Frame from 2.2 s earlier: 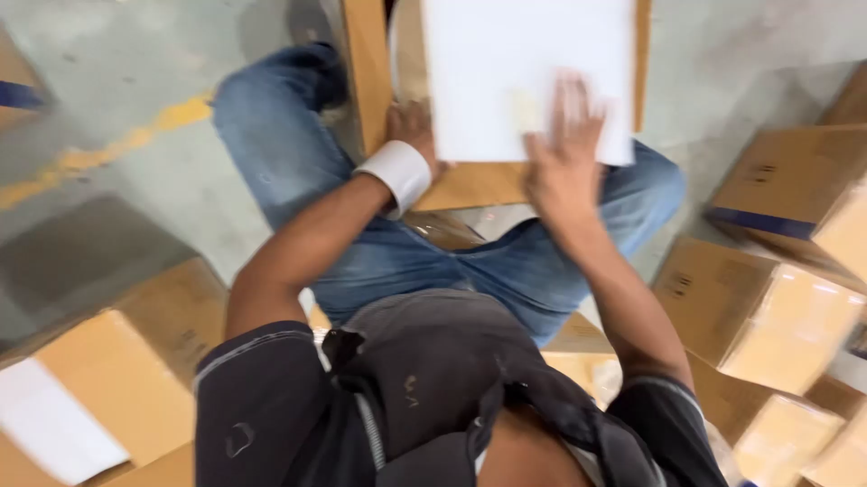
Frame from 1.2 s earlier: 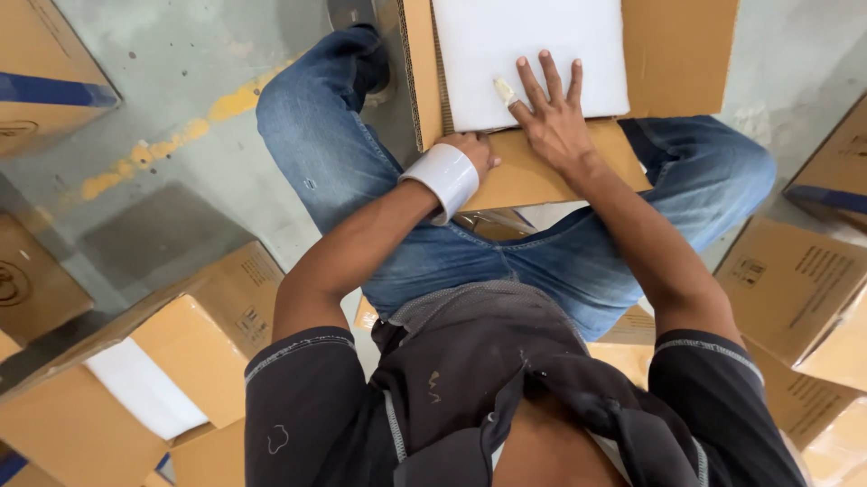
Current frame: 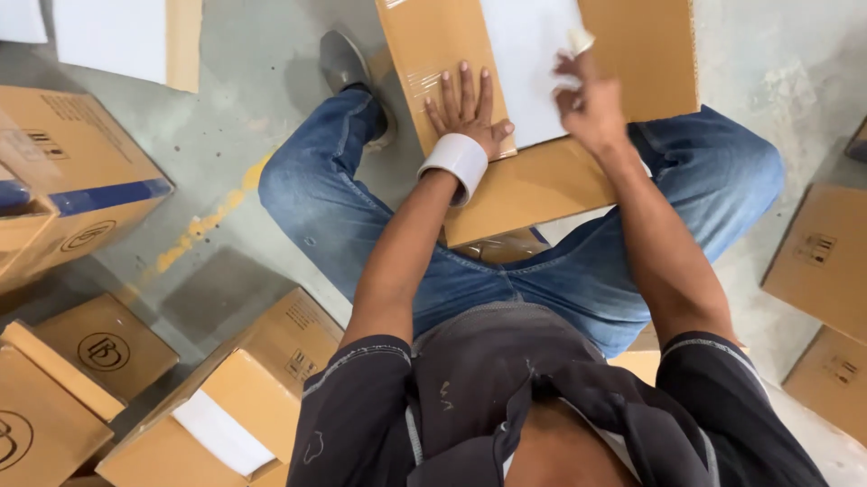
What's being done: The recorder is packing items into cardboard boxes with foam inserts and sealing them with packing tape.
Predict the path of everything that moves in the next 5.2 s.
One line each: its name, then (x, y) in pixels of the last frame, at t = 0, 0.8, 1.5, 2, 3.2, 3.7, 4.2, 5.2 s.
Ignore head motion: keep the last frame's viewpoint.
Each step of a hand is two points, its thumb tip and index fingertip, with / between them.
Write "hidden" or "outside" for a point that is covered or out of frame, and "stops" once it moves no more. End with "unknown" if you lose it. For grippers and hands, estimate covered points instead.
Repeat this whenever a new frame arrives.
brown cardboard box: (522, 88) (518, 87) (490, 59) (501, 66) (481, 56) (497, 56) (488, 72) (496, 87)
roll of clear packing tape: (455, 165) (417, 185) (355, 170) (400, 18) (417, 113) (426, 117) (423, 104) (411, 202)
left hand: (510, 123)/(486, 68) (501, 144)/(471, 140) (392, 117)/(381, 51) outside (468, 136)/(454, 27) (475, 141)/(458, 31) (472, 122)/(461, 30) (464, 137)/(390, 111)
right hand: (569, 89)/(567, 54) (594, 157)/(608, 118) (527, 60)/(538, 47) (510, 69)/(543, 29) unknown

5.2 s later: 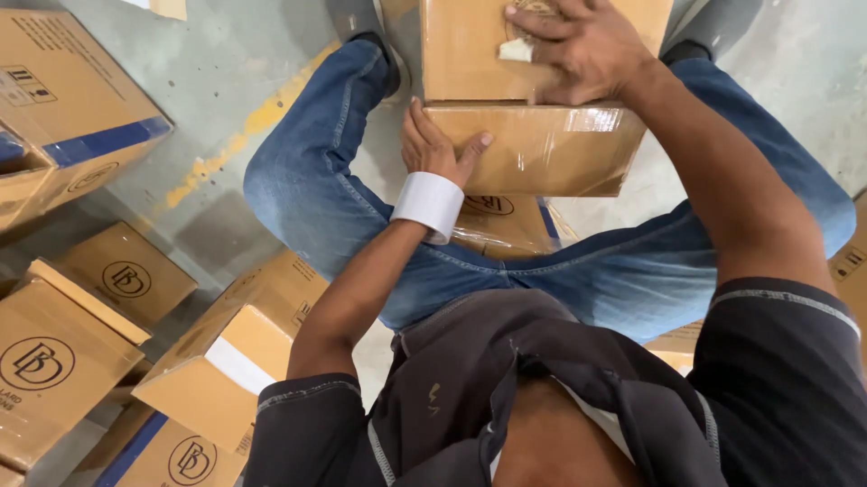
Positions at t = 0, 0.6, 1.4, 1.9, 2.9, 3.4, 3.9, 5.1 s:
brown cardboard box: (535, 81) (543, 86) (521, 93) (519, 97) (540, 101) (547, 104) (537, 102) (542, 91)
roll of clear packing tape: (428, 206) (431, 184) (441, 189) (458, 175) hidden (498, 55) (486, 67) (477, 60)
left hand: (492, 137)/(411, 101) (496, 127)/(427, 65) (495, 121)/(458, 74) (515, 140)/(510, 77) unknown
right hand: (538, 92)/(526, 53) (574, 50)/(645, 0) (579, 30)/(613, 14) (568, 32)/outside (491, 110)/(540, 29) (491, 115)/(552, 26) (495, 112)/(521, 31) (490, 76)/(525, 19)

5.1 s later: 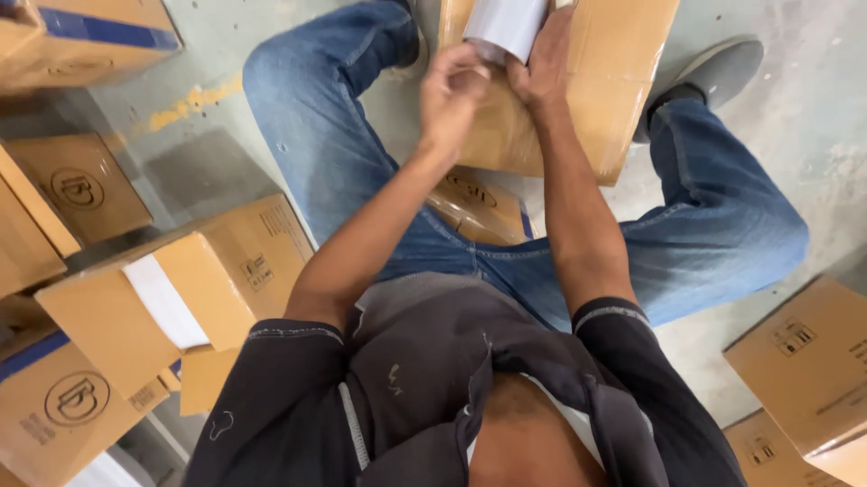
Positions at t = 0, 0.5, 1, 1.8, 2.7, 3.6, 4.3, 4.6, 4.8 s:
brown cardboard box: (562, 74) (562, 74) (562, 74) (562, 74) (540, 60) (575, 65) (585, 84) (594, 113) (572, 133)
roll of clear packing tape: (505, 24) (501, 38) (504, 40) (513, 57) (511, 60) (506, 65) (548, 79) (553, 109) (640, 150)
left hand: (483, 66)/(481, 48) (454, 31)/(464, 30) (465, 29)/(465, 39) (471, 62)/(460, 57) (481, 52)/(464, 38) (516, 82)/(499, 33) (497, 92)/(487, 43) (498, 101)/(493, 57) (494, 104)/(495, 81)
right hand: (512, 46)/(562, 0) (511, 51)/outside (516, 56)/(550, 4) (530, 70)/(550, 26) (521, 63)/(523, 31) (515, 66)/(509, 31) (577, 97)/(583, 56) (571, 134)/(591, 92) (640, 169)/(667, 142)

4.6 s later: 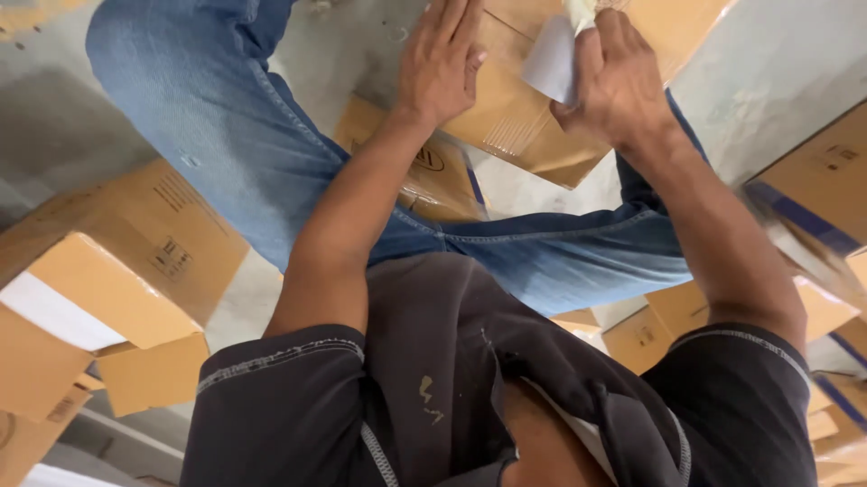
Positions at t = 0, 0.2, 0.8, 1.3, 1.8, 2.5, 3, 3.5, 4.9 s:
brown cardboard box: (576, 61) (546, 81) (517, 95) (533, 60) outside outside outside outside hidden
roll of clear packing tape: (554, 61) (637, 105) (606, 148) (564, 167) (541, 157) (509, 142) (510, 155) (548, 116) (540, 86)
left hand: (482, 49)/outside (472, 52)/(470, 22) (452, 63)/outside (450, 14)/outside (501, 132)/(555, 77) (473, 87)/(526, 60) (476, 133)/(487, 117) outside unknown
right hand: (571, 90)/(602, 42) (633, 125)/(667, 96) (607, 160)/(628, 130) (565, 164)/(579, 148) (502, 107)/(524, 89) (514, 121)/(536, 96) (538, 122)/(537, 112) (595, 92)/(638, 73) (525, 104)/(598, 42)

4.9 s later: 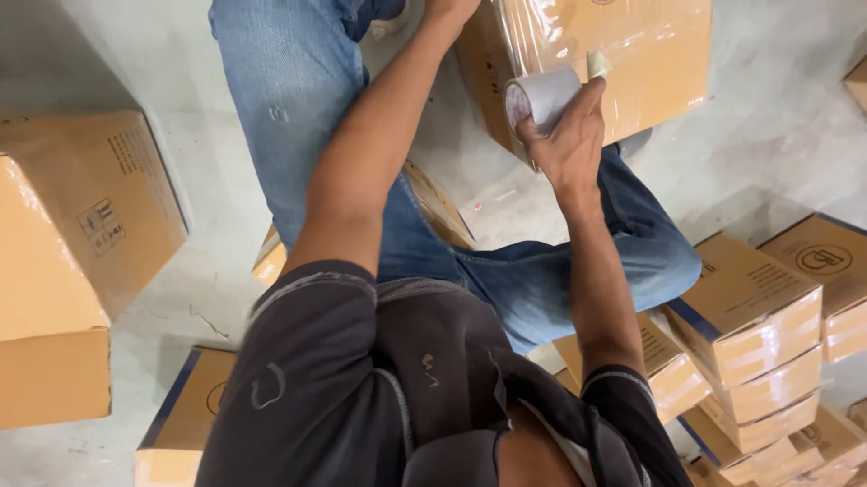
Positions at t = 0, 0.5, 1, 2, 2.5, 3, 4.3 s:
brown cardboard box: hidden hidden (599, 60) (580, 69) (571, 73) (579, 41) (592, 31)
roll of clear packing tape: (542, 103) (543, 102) (543, 102) (592, 150) (561, 146) (547, 144) (552, 106)
right hand: (527, 115)/(592, 79) (517, 104)/(573, 86) (524, 108)/(576, 80) (580, 168)/(616, 134) (561, 151)/(595, 109) (550, 147)/(584, 110) (533, 117)/(578, 92)

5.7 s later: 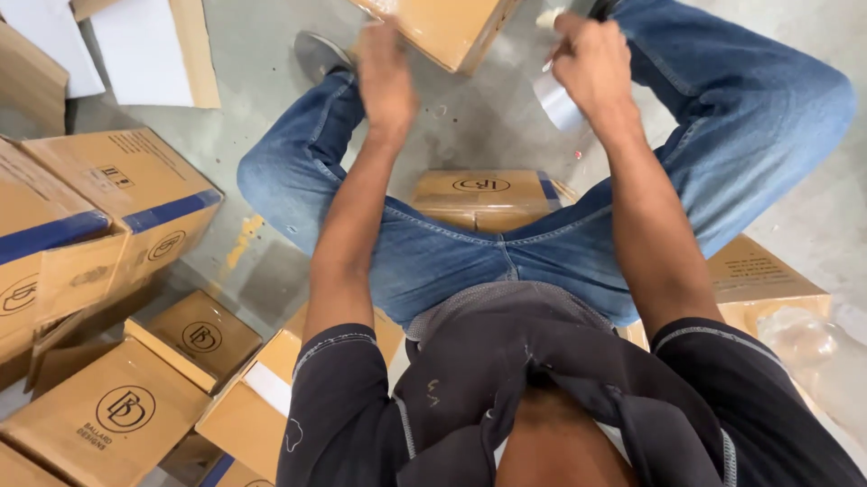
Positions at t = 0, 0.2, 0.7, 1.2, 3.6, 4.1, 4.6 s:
brown cardboard box: (440, 24) (433, 21) (408, 12) outside hidden outside outside
roll of clear packing tape: (559, 99) (555, 76) (580, 69) (569, 70) (587, 26) (595, 19) (594, 81)
left hand: (409, 68)/(408, 40) (424, 62)/(424, 21) (448, 57)/(460, 16) (554, 37)/outside unknown
right hand: (565, 49)/(556, 43) (572, 23)/(560, 23) (603, 7)/(607, 5) (590, 10)/outside (592, 38)/(608, 1) (581, 33)/outside (604, 42)/(607, 31)

